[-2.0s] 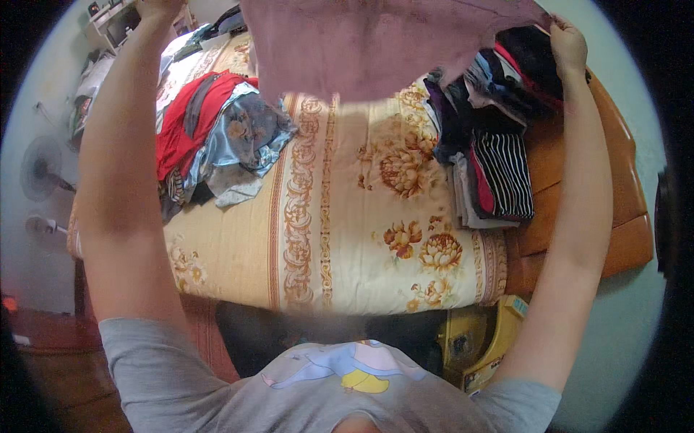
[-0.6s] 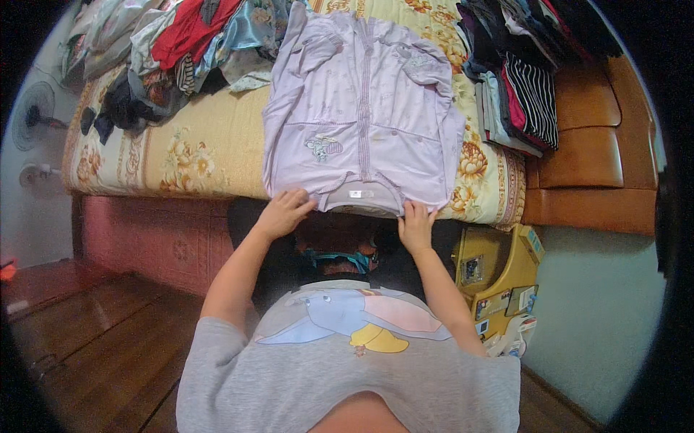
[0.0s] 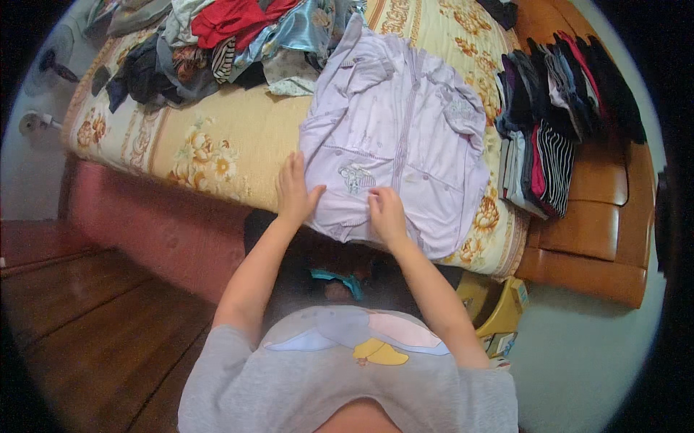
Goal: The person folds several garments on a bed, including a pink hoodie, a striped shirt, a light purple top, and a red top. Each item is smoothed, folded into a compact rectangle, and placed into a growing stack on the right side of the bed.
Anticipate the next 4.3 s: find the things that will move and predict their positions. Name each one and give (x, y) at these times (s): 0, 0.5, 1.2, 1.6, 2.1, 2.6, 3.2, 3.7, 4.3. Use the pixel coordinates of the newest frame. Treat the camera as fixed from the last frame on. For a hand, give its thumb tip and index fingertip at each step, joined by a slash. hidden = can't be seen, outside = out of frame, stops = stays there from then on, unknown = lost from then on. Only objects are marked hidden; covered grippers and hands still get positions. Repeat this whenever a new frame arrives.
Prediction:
light purple button-up top: (397, 146) (370, 144) (370, 137) (366, 133) (386, 139) (386, 141) (390, 147) (396, 148) (408, 151)
left hand: (318, 184)/(306, 157) (323, 136)/(317, 125) (310, 123)/(309, 122) (305, 123)/(305, 125) (327, 128)/(322, 125) (319, 127)/(314, 129) (319, 127)/(316, 121) (378, 174)/(387, 152) (423, 122)/(417, 126)
right hand: (371, 200)/(372, 190) (357, 79)/(358, 88) (381, 67)/(379, 70) (378, 57)/(376, 60) (468, 98)/(474, 100) (458, 89)/(461, 98) (483, 123)/(492, 125) (494, 137)/(494, 138) (474, 171)/(478, 163)

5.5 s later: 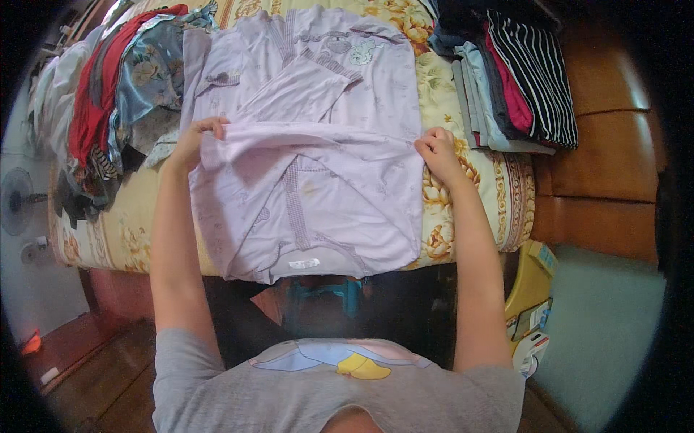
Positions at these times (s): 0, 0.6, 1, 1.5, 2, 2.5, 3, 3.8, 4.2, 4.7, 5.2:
light purple button-up top: (308, 146) (306, 140) (311, 135) (313, 133) (315, 136) (299, 146) (296, 154) (291, 187) (293, 151) (282, 156) (286, 183)
left hand: (218, 135)/(219, 138) (236, 106)/(233, 87) (252, 77)/(259, 69) (253, 64)/(262, 50) (348, 71)/(352, 61) (218, 242)/(204, 214) (228, 256)/(239, 238) (209, 280)/(224, 268) (206, 171)/(210, 180) (210, 224)/(206, 228) (211, 262)/(207, 269)
right hand: (415, 145)/(419, 144) (419, 141)/(426, 142) (425, 143)/(429, 144) (426, 143)/(430, 147) (426, 142)/(429, 145) (426, 137)/(430, 139) (411, 247)/(393, 236) (418, 260)/(409, 254) (399, 140)/(403, 146) (400, 205)/(410, 207) (413, 242)/(416, 245)

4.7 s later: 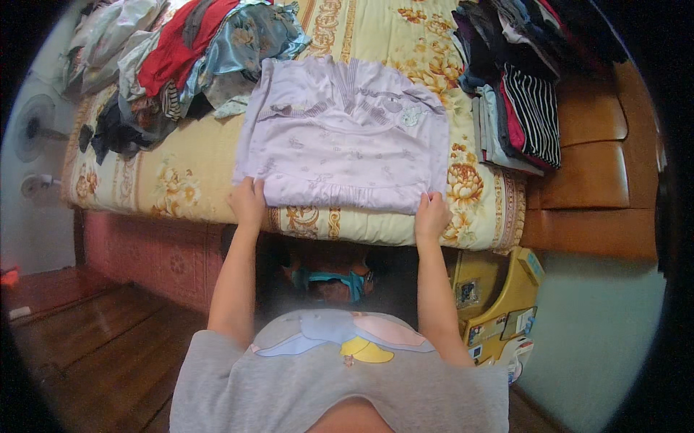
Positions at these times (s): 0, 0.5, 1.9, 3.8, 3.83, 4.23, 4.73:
light purple button-up top: (342, 139) (341, 159) (343, 150) (335, 158) (334, 158) (336, 155) (343, 154)
left hand: (261, 182)/(253, 186) (252, 216)/(245, 222) (274, 75)/(267, 69) (276, 93)/(276, 83) (274, 94)/(274, 83) (328, 88)/(328, 73) (353, 81)/(351, 78)
right hand: (423, 196)/(429, 200) (429, 227)/(431, 232) (416, 92)/(422, 86) (358, 92)/(362, 89) (357, 91)/(361, 90) (368, 82)/(366, 79) (380, 73)/(376, 72)

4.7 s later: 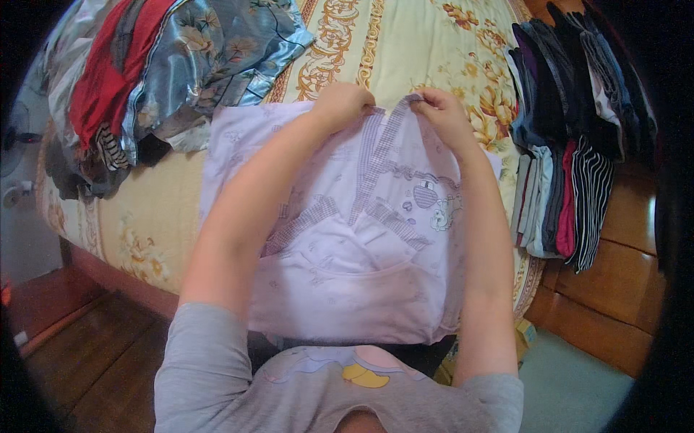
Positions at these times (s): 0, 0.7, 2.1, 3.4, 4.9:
light purple button-up top: (347, 222) (330, 223) (336, 236) (349, 281) (352, 230)
left hand: (372, 110)/(369, 103) (242, 118)/(243, 107) (241, 221)/(238, 195) (221, 322)/(233, 307) (202, 228)/(198, 220)
right hand: (414, 106)/(409, 102) (376, 117)/(382, 110) (415, 163)/(432, 142) (447, 330)/(441, 318) (477, 257)/(478, 255)

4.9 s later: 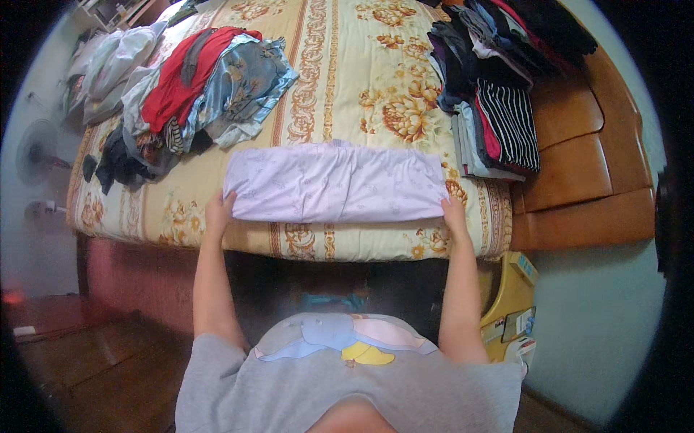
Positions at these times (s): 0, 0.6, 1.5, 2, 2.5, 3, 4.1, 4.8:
light purple button-up top: (336, 184) (336, 200) (384, 192) (383, 196) (358, 212) stops
left hand: (233, 194)/(229, 194) (251, 208)/(246, 199) (434, 223)/(427, 198) (351, 207)/(338, 200) (310, 205)/(297, 186) (312, 186)/(307, 184) (306, 236)/(299, 228) (303, 255)/(303, 253)
right hand: (441, 199)/(444, 201) (339, 236)/(350, 209) (420, 181)/(421, 180) (422, 211)/(430, 214) (409, 210)/(423, 202) (417, 186)/(418, 193) (418, 242)/(420, 243) (407, 247)/(406, 243)

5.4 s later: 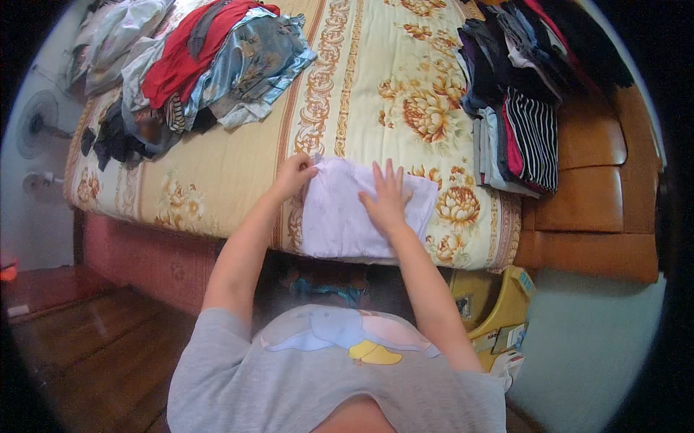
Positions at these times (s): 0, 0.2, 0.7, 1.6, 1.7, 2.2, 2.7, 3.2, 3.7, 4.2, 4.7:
light purple button-up top: (363, 210) (366, 212) (366, 210) (355, 205) (352, 205) (358, 202) (360, 203) (361, 200) (352, 198) (350, 203) (352, 225)
left hand: (316, 172)/(311, 171) (320, 167)/(315, 167) (310, 249)/(323, 233) (310, 158)/(305, 158) (305, 177)/(298, 167) (295, 239)/(294, 236) (310, 221)/(299, 206) (319, 218)/(292, 198) (304, 213)/(307, 211) (289, 206)/(300, 202) (290, 231)/(296, 222)
right hand: (366, 194)/(380, 169) (361, 191)/(373, 168) (382, 259)/(380, 232) (397, 180)/(402, 167) (385, 191)/(391, 175) (308, 197)/(313, 169) (368, 210)/(383, 188) (399, 221)/(422, 215) (382, 199)/(385, 194) (380, 211)/(379, 207) (388, 232)/(378, 224)

